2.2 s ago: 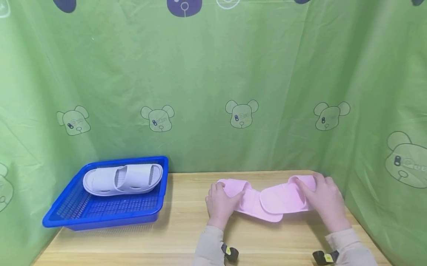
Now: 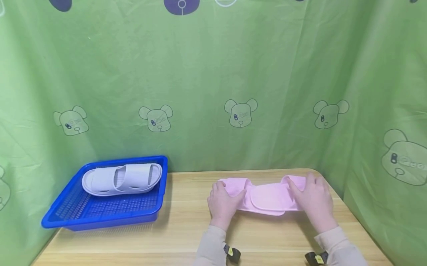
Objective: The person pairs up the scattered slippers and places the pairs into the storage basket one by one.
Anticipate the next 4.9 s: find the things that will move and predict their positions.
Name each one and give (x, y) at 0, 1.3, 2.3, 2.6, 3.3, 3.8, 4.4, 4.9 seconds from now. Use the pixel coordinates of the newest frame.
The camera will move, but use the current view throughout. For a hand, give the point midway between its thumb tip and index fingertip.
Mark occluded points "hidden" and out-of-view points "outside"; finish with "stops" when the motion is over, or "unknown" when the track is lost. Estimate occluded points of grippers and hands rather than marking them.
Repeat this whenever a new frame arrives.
pink slipper: (245, 197) (243, 196) (241, 194) (241, 194) (240, 193) (235, 189) (233, 187) (231, 188)
pink slipper: (284, 196) (280, 196) (276, 195) (274, 195) (269, 193) (262, 190) (259, 189) (258, 190)
left hand: (246, 188) (248, 188) (245, 187) (245, 188) (244, 187) (239, 184) (237, 183) (235, 182)
right hand: (308, 177) (305, 177) (301, 176) (300, 176) (293, 178) (284, 181) (281, 187) (282, 190)

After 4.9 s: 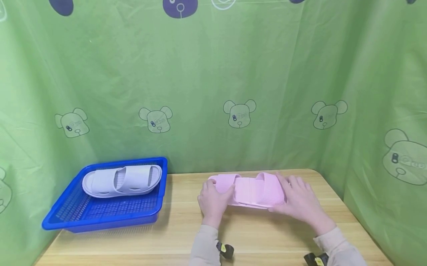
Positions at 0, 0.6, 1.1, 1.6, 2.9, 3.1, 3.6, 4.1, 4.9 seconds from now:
right hand: (281, 190) (283, 193) (283, 193) (281, 194) (277, 193) (276, 193) stops

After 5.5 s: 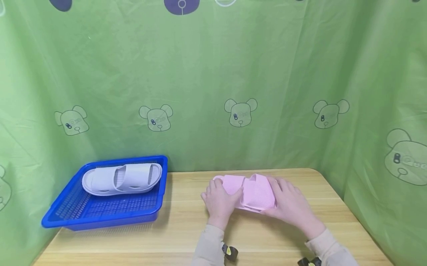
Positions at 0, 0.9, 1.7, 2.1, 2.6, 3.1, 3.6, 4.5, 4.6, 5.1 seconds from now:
pink slipper: (237, 188) (237, 188) (236, 188) (234, 187) (228, 185) (221, 183) (214, 181) (204, 177) (202, 176) (199, 174)
pink slipper: (251, 192) (250, 192) (249, 192) (247, 192) (242, 190) (236, 187) (230, 183) (220, 179) (219, 179) (215, 176)
left hand: (243, 184) (244, 184) (243, 184) (240, 184) (235, 182) (228, 181) (222, 178) (211, 175) (210, 174) (206, 172)
right hand: (273, 194) (272, 193) (269, 193) (267, 191) (267, 191) (267, 190) (267, 190) (260, 199) (258, 201) (253, 207)

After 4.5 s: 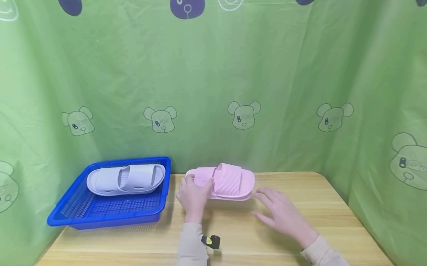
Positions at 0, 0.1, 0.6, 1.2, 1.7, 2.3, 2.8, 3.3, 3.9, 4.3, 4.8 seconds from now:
pink slipper: (207, 178) (205, 178) (202, 176) (191, 171) (185, 170) (175, 171) (168, 171) (159, 172) (151, 172) (146, 171) (141, 171)
pink slipper: (223, 181) (221, 181) (218, 178) (207, 173) (201, 172) (191, 172) (184, 172) (176, 172) (167, 171) (163, 171) (159, 171)
left hand: (214, 176) (213, 176) (209, 173) (199, 169) (193, 168) (184, 169) (176, 170) (168, 170) (159, 170) (155, 169) (150, 169)
right hand: (263, 202) (261, 203) (255, 210) (250, 215) (246, 221) (237, 224) (227, 224) (217, 222) (206, 224) (201, 224) (192, 224)

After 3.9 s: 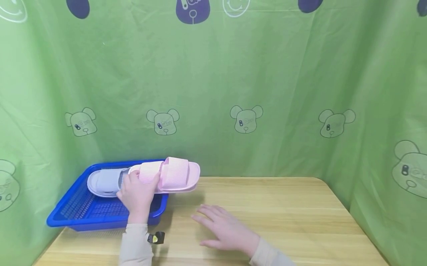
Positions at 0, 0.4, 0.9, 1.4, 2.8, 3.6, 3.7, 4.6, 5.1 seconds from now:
pink slipper: (152, 174) (147, 173) (142, 172) (137, 172) (123, 173) (113, 178) (112, 179) (110, 185) (109, 191)
pink slipper: (169, 174) (164, 174) (160, 173) (156, 173) (142, 174) (132, 179) (132, 180) (129, 187) (127, 194)
left hand: (161, 172) (156, 171) (152, 171) (147, 171) (132, 171) (122, 177) (121, 177) (119, 185) (117, 190)
right hand: (207, 228) (202, 228) (192, 228) (180, 228) (167, 226) unknown

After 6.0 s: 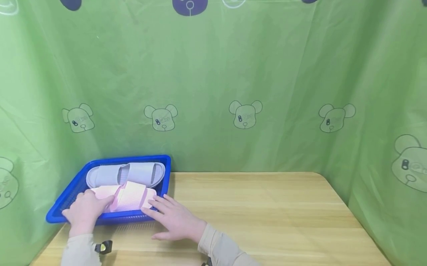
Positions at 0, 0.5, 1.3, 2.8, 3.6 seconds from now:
pink slipper: (109, 194) (110, 197) (110, 198) (112, 202) (114, 203)

